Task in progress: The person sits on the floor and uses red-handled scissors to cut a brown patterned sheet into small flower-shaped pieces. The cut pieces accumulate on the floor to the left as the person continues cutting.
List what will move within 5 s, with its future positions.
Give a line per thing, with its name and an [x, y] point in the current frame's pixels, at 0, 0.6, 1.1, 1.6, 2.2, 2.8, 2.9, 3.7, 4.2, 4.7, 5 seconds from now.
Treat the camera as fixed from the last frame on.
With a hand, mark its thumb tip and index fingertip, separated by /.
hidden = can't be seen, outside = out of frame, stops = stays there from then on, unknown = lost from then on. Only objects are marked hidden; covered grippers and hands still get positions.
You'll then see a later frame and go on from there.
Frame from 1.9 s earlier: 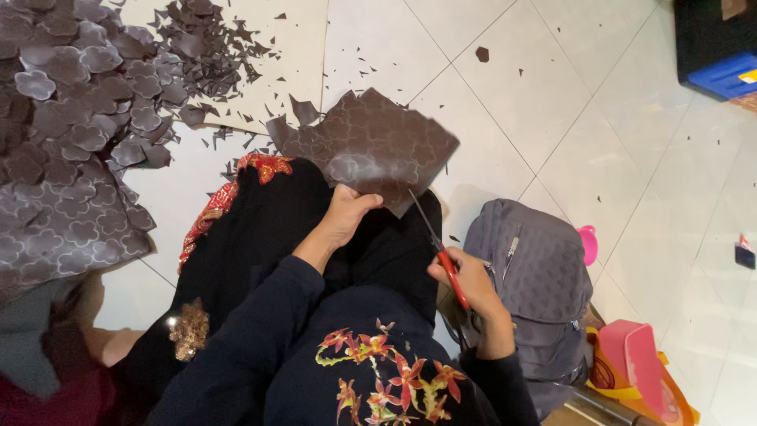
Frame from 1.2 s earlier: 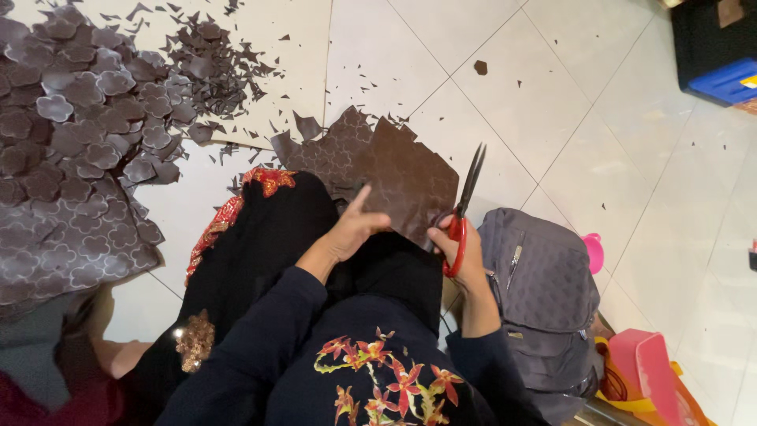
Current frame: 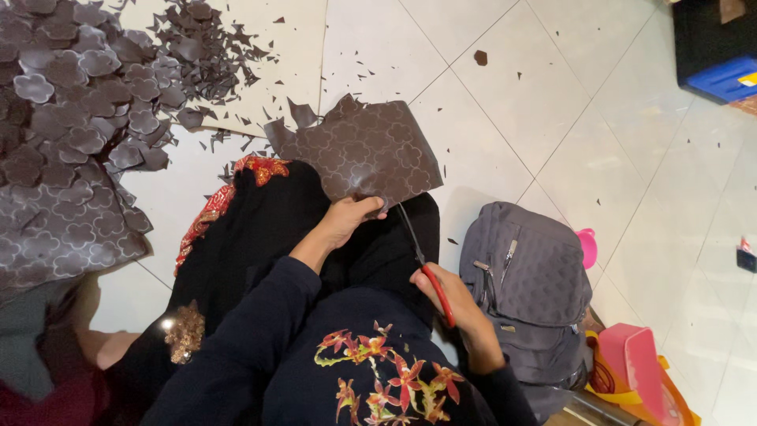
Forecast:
red-handled scissors: [422, 265] [417, 259] [417, 258] [413, 256] [416, 255] [434, 254] [430, 258] [425, 273] [413, 261] stops
brown patterned sheet: [376, 154] [384, 164] [388, 168] [386, 161] [382, 155] [382, 171] [375, 168] [372, 164] [384, 174] [390, 177] [392, 177]
left hand: [390, 191]/[398, 194] [398, 200]/[402, 203] [399, 204]/[401, 207] [400, 203]/[403, 198] [397, 206]/[400, 185] [368, 181]/[401, 181] [380, 186]/[398, 184] [382, 194]/[384, 191] [390, 204]/[388, 201] [391, 208]/[385, 196] [399, 214]/[398, 201]
right hand: [416, 277]/[415, 280] [410, 267]/[407, 276] [420, 260]/[411, 279] [410, 258]/[399, 273] [412, 256]/[401, 272] [420, 259]/[417, 265] [416, 264]/[417, 269] [425, 290]/[420, 288] [410, 267]/[399, 279] [408, 265]/[397, 275] [410, 263]/[395, 274]

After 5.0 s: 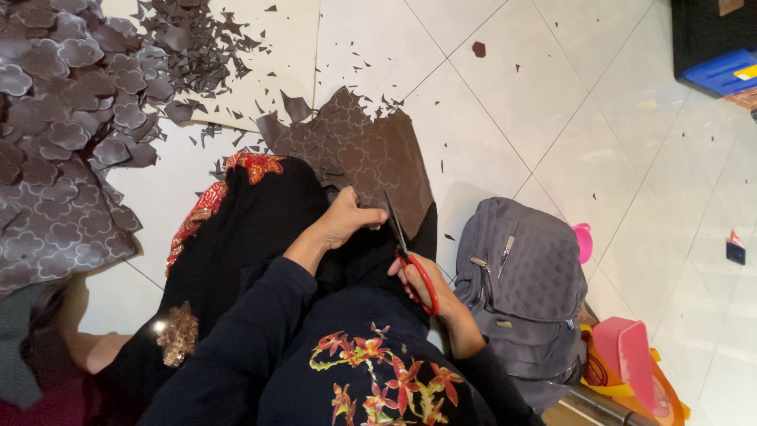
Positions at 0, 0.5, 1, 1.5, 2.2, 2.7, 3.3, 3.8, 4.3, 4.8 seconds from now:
red-handled scissors: [406, 253] [407, 253] [410, 253] [413, 255] [422, 263] [438, 259] [427, 256] [423, 254] [436, 252] [442, 253]
brown patterned sheet: [387, 172] [389, 168] [391, 169] [391, 167] [392, 171] [408, 187] [414, 194] [420, 192] [428, 199] [431, 205]
left hand: [394, 210]/[393, 197] [393, 211]/[392, 195] [393, 214]/[394, 192] [393, 215]/[398, 194] [382, 185]/[388, 167] [385, 207]/[397, 169] [392, 217]/[401, 170] [394, 217]/[401, 169] [394, 224]/[409, 174] [391, 233]/[413, 186]
right hand: [406, 259]/[391, 271] [409, 261]/[396, 272] [410, 263]/[403, 274] [410, 255]/[407, 277] [426, 269]/[415, 288] [450, 265]/[438, 288] [437, 265]/[423, 281] [424, 271]/[419, 276] [441, 273]/[443, 272] [448, 272]/[451, 275]

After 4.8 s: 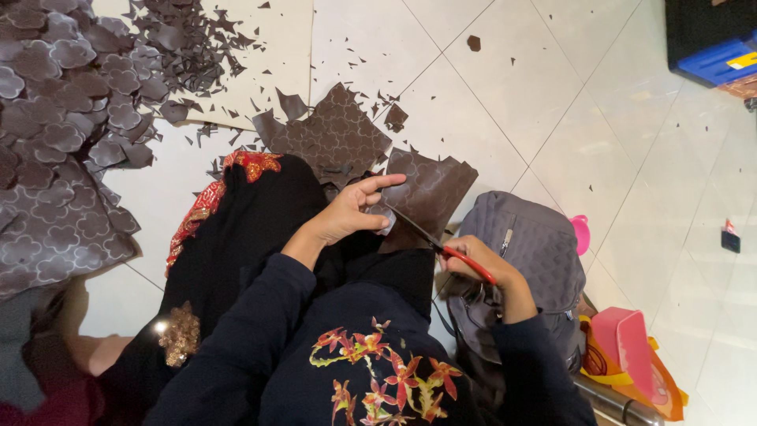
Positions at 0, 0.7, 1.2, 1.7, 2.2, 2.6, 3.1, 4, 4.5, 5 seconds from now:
red-handled scissors: [439, 246] [434, 253] [439, 252] [434, 256] [433, 256] [442, 233] [413, 234] [395, 231] stops
brown patterned sheet: [426, 196] [433, 212] [434, 211] [428, 210] [432, 212] [413, 203] [417, 196] stops
small brown flower-shaped piece: hidden hidden hidden hidden hidden [386, 210] [374, 191] stops
left hand: [387, 226]/[408, 179] [388, 239]/[410, 198] [387, 242]/[413, 199] [385, 242]/[412, 193] [386, 244]/[415, 195] [394, 213]/[390, 153] [389, 181]/[389, 160] [390, 180]/[384, 166] stops
right hand: [445, 265]/[448, 268] [438, 270]/[442, 276] [443, 267]/[451, 275] [456, 264]/[440, 284] [446, 263]/[443, 281] [457, 245]/[431, 260] [412, 244]/[399, 252] [389, 235]/[378, 242] [393, 235]/[386, 251] [394, 235]/[393, 251]

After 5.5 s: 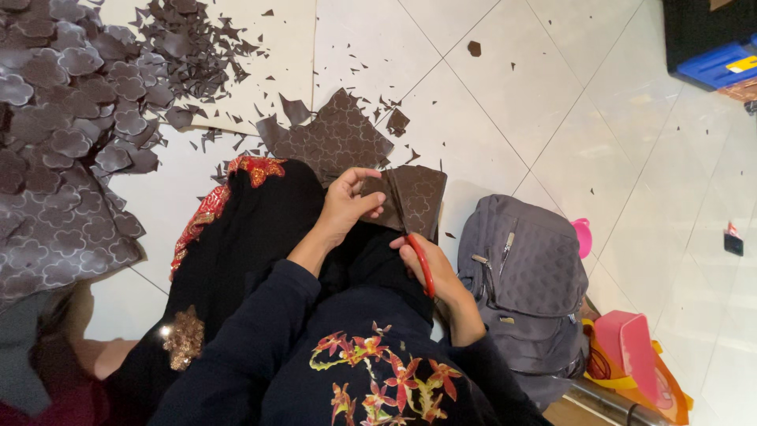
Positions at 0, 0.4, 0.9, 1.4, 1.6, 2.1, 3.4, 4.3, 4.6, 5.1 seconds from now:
left hand: [387, 192]/[385, 170] [391, 195]/[389, 175] [390, 195]/[387, 176] [391, 198]/[390, 178] [392, 197]/[390, 177] [390, 188]/[392, 179] [397, 202]/[397, 191] [388, 201]/[394, 175] stops
right hand: [401, 245]/[393, 246] [397, 241]/[388, 243] [398, 242]/[386, 247] [398, 237]/[393, 255] [398, 238]/[395, 256] [407, 246]/[401, 249] [405, 248]/[399, 255] [411, 253]/[409, 247] [409, 254]/[406, 248] [412, 251]/[402, 251]

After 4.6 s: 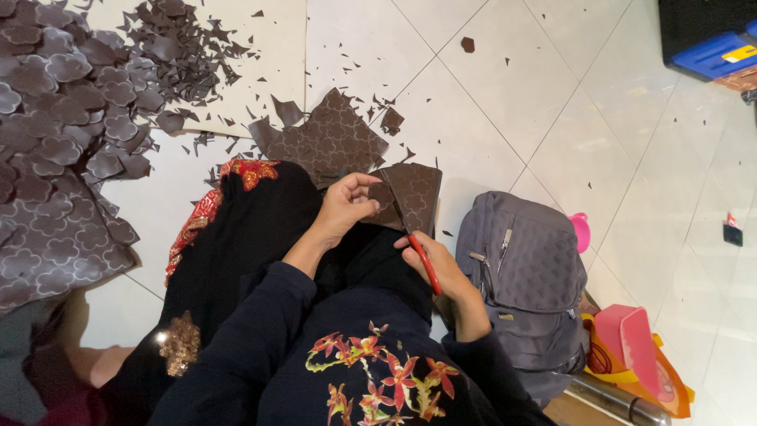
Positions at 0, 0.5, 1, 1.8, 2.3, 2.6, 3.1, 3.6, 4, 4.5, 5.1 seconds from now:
right hand: [403, 252]/[401, 247] [407, 249]/[397, 250] [410, 249]/[396, 250] [410, 250]/[393, 253] [416, 247]/[402, 261] [412, 244]/[400, 261] [406, 248]/[394, 251] [405, 246]/[392, 256] [408, 237]/[396, 257] [406, 247]/[394, 255] [410, 246]/[393, 256]

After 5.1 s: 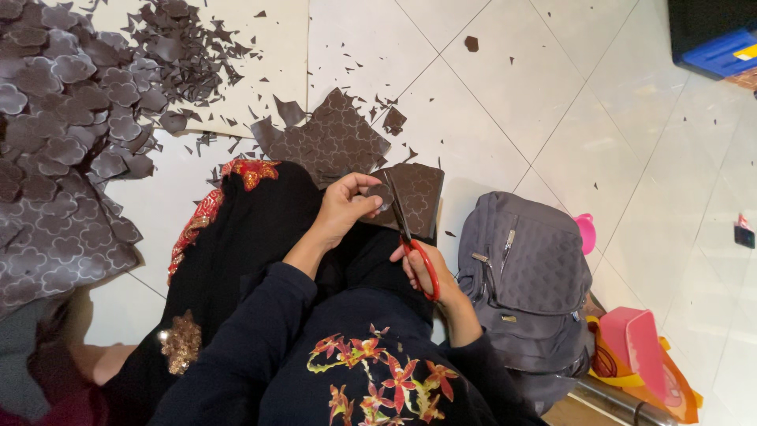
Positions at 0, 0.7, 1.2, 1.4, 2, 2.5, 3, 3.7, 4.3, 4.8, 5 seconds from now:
red-handled scissors: [407, 237] [408, 232] [406, 233] [407, 232] [423, 236] [438, 229] [459, 222] [518, 219] [446, 245] [402, 267] [394, 264]
brown patterned sheet: [410, 195] [410, 195] [410, 195] [410, 195] [386, 200] [396, 196] [391, 196] [432, 214] [350, 163] [352, 158] [354, 158]
small brown flower-shaped piece: [377, 195] [367, 185] [154, 95] hidden hidden hidden hidden hidden hidden hidden hidden
left hand: [386, 195]/[386, 178] [363, 175]/[368, 160] [191, 96]/[145, 96] [284, 136]/[242, 106] [368, 208]/[374, 183] [379, 199]/[384, 180] [395, 246]/[404, 222] [369, 209]/[400, 206] [376, 189]/[372, 191] [373, 194]/[369, 174] [375, 196]/[369, 175]
right hand: [410, 247]/[393, 257] [415, 218]/[388, 247] [418, 216]/[385, 250] [416, 217]/[386, 249] [406, 236]/[398, 245] [424, 224]/[414, 228] [425, 230]/[435, 229] [476, 235]/[495, 228] [437, 253]/[429, 250] [398, 279]/[393, 288] [390, 273]/[385, 283]

